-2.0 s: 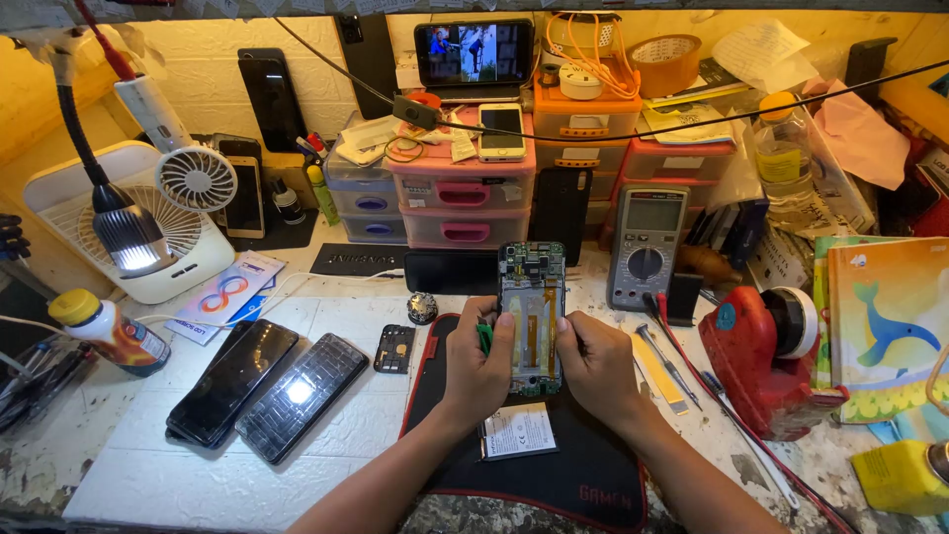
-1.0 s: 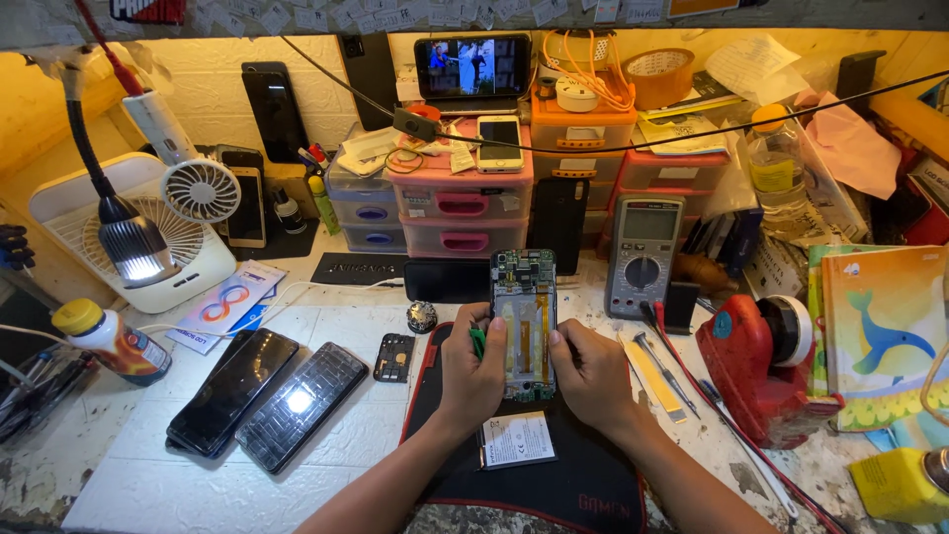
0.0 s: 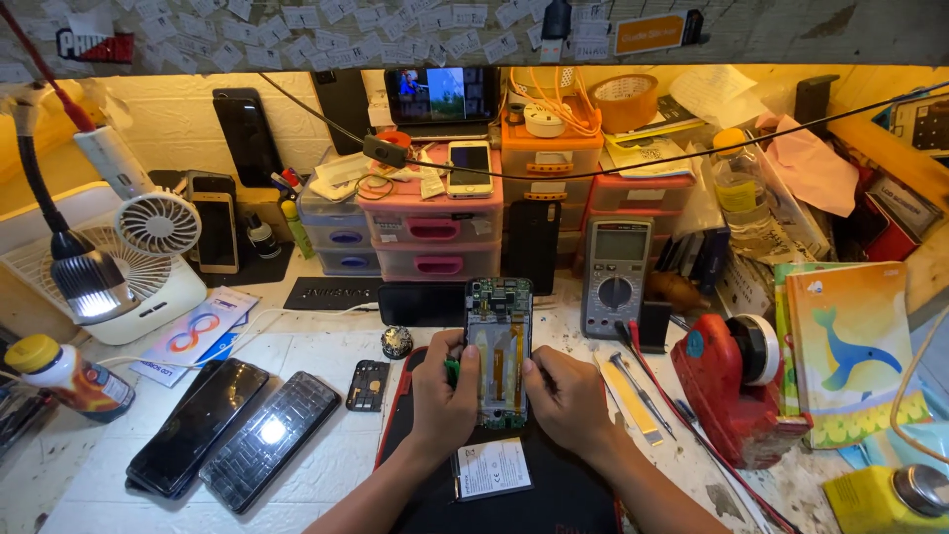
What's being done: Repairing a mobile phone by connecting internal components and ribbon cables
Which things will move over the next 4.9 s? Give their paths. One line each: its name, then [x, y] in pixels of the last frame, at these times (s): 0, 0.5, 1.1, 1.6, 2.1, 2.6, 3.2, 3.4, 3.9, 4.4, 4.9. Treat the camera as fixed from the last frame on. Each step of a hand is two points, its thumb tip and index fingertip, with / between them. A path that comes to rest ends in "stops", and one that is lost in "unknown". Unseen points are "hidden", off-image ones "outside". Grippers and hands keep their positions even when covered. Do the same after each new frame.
opened phone with exposed circuitry: [498, 350] [500, 351] [499, 351] [471, 327] [451, 305] [471, 322] [506, 338] [516, 343] [506, 346] [486, 333] [493, 336]
green utility knife: [452, 369] [453, 372] [451, 370] [425, 345] [418, 347] [425, 343] [459, 361] [465, 365] [456, 357] [436, 349] [441, 353]
left hand: [472, 349]/[477, 345] [474, 349]/[479, 344] [471, 348]/[478, 344] [443, 327]/[450, 325] [423, 312]/[428, 309] [452, 315]/[464, 322] [490, 340]/[493, 335] [496, 348]/[499, 339] [486, 337]/[497, 338] [461, 324]/[475, 327] [471, 328]/[485, 325]
right hand: [525, 363]/[535, 383] [525, 361]/[530, 382] [525, 361]/[525, 379] [525, 361]/[513, 361] [524, 358]/[515, 357] [510, 354]/[507, 344] [529, 346]/[527, 338] [537, 338]/[532, 335] [524, 342]/[518, 333] [507, 364]/[504, 346] [516, 354]/[511, 342]

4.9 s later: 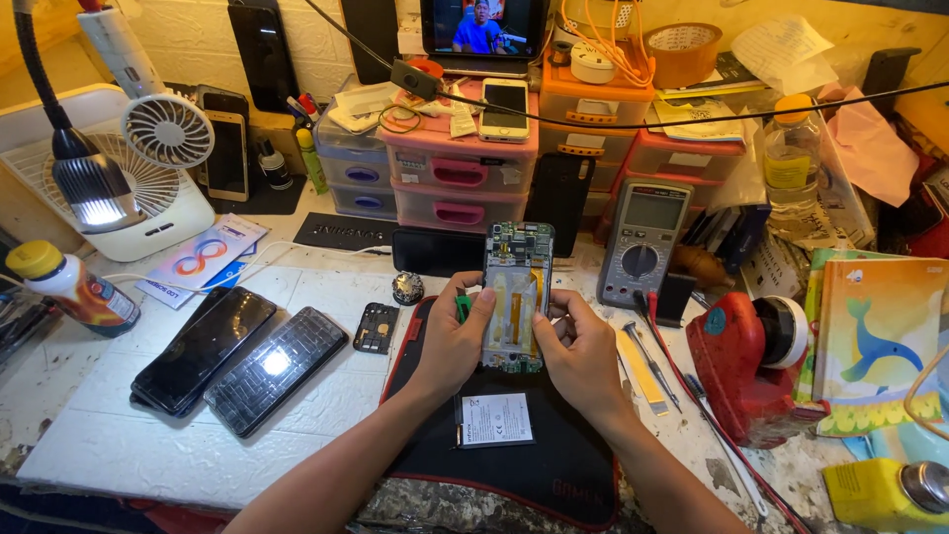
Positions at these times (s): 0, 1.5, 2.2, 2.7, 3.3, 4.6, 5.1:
opened phone with exposed circuitry: [516, 295] [515, 294] [513, 294] [533, 291] [610, 268] [644, 267] [678, 261]
green utility knife: [463, 307] [464, 307] [461, 306] [474, 333] [483, 334] [557, 344] [598, 384]
left hand: [497, 285]/[512, 283] [503, 291]/[509, 271] [497, 291]/[501, 276] [490, 285]/[500, 276] [495, 288]/[524, 297] [545, 353]/[568, 343] [591, 399]/[590, 390]
right hand: [537, 316]/[532, 303] [519, 326]/[524, 296] [507, 347]/[522, 299] [565, 292]/[551, 283] [644, 275]/[632, 269] [676, 279]/[666, 269] [714, 277]/[703, 267]

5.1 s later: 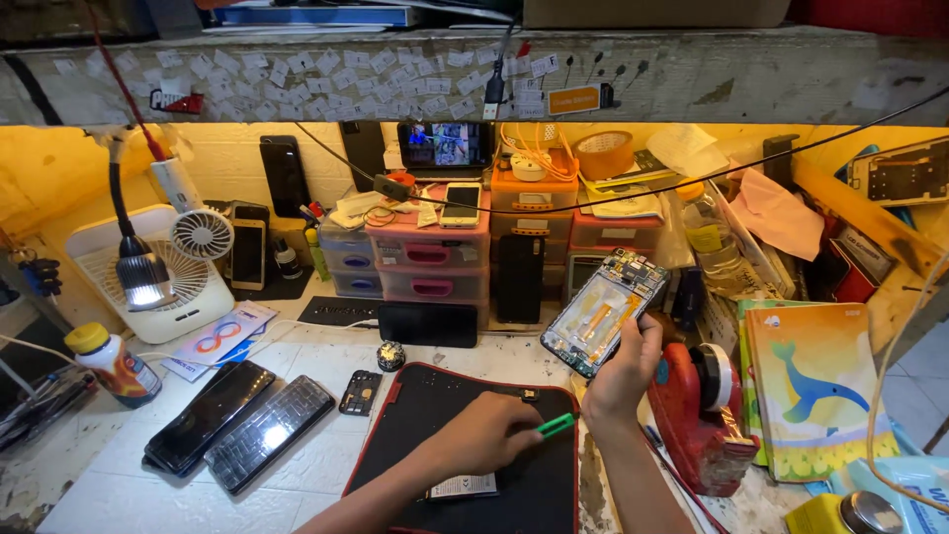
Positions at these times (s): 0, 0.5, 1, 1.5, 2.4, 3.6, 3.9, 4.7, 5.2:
opened phone with exposed circuitry: [605, 311] [561, 322] [464, 343] [395, 303] [408, 315] [430, 330] [417, 316] [432, 311] [438, 311]
green utility knife: [550, 427] [505, 456] stops
left hand: [542, 440]/[544, 433] [517, 381]/[519, 391] [477, 349]/[490, 340] [413, 296]/[425, 274] [435, 310]/[446, 296] [450, 332]/[443, 313] [427, 326]/[420, 292] [438, 310]/[416, 292] [444, 312]/[421, 297]
right hand: [634, 323]/[627, 315] [587, 335]/[584, 327] [505, 362]/[497, 340] [466, 412]/[463, 409] [467, 406]/[468, 402] [501, 369]/[502, 373] [500, 373]/[500, 377] [494, 380]/[494, 383] [488, 382]/[488, 386]

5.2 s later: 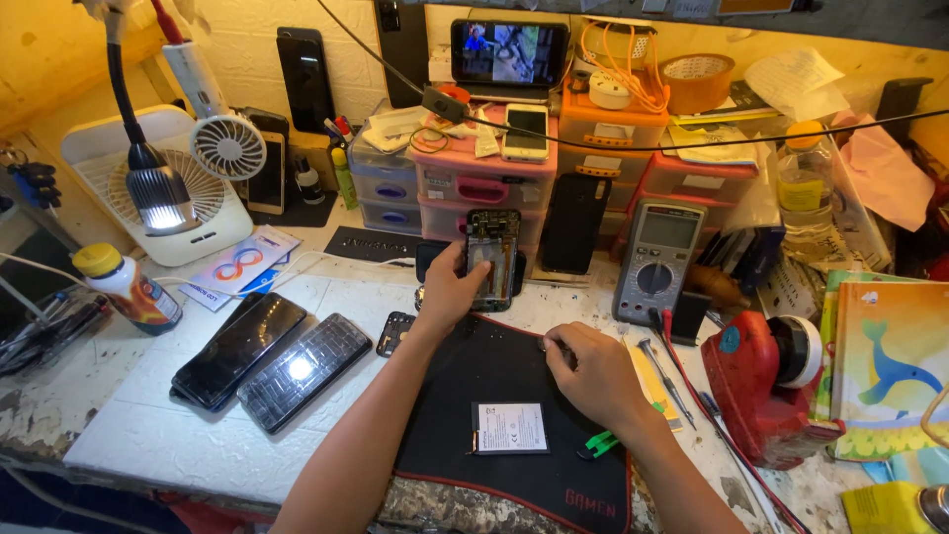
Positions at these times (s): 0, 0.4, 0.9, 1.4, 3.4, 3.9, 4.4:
flat phone battery with white label: [510, 427] [510, 427] [510, 427] [524, 411] [514, 415] stops
left hand: [496, 260]/[466, 239] [488, 263]/[462, 245] [473, 251]/[457, 241] [425, 227]/[432, 219] [44, 519]/outside unknown
right hand: [547, 343]/[545, 346] [549, 341]/[546, 343] [543, 348]/[541, 347] [532, 445]/[510, 380] [514, 454]/[512, 398] [510, 461]/[510, 405] [507, 458]/[516, 407]

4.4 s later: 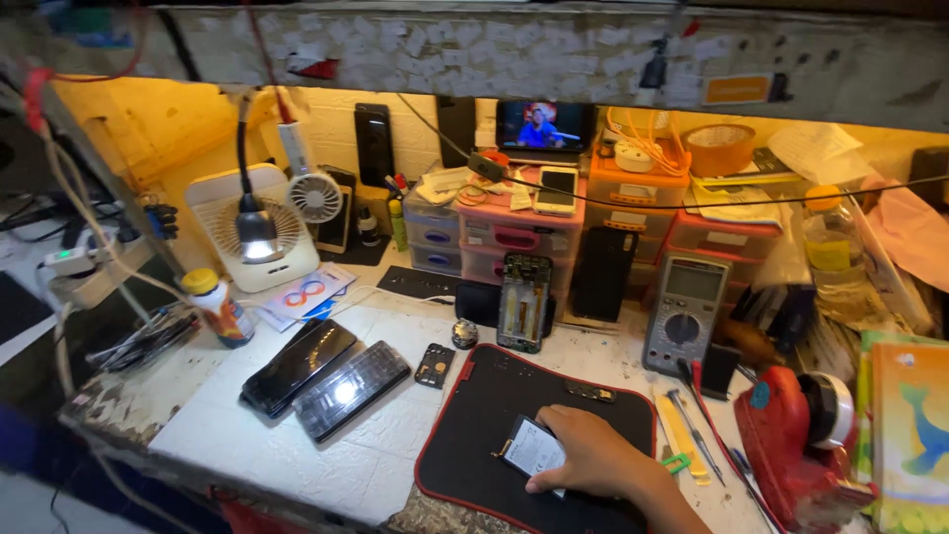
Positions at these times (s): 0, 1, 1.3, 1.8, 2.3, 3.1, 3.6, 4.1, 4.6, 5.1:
flat phone battery with white label: [535, 452] [577, 411] [592, 406] [616, 388] [609, 398] [616, 381] [614, 391] stops
thin black cable with alligator clips: hidden [427, 303] [453, 323] [457, 339] [421, 368] [413, 379] [420, 385] [417, 384] [414, 395] [412, 396]
left hand: [38, 533]/[53, 526] [505, 267]/[549, 291] [509, 297]/[550, 312] [563, 357]/[568, 356] [558, 404]/[556, 402] [560, 359]/[573, 349] [578, 375]/[583, 364] [574, 369]/[573, 361] [566, 367]/[579, 360] [576, 375]/[578, 366]
right hand: [530, 490]/[542, 442] [571, 372]/[549, 371] [589, 362]/[572, 370] [592, 354]/[588, 353] [581, 376]/[577, 373] [599, 356]/[601, 324] [598, 359]/[593, 340] [598, 354]/[593, 341] [603, 351]/[594, 339] [591, 357]/[586, 346]

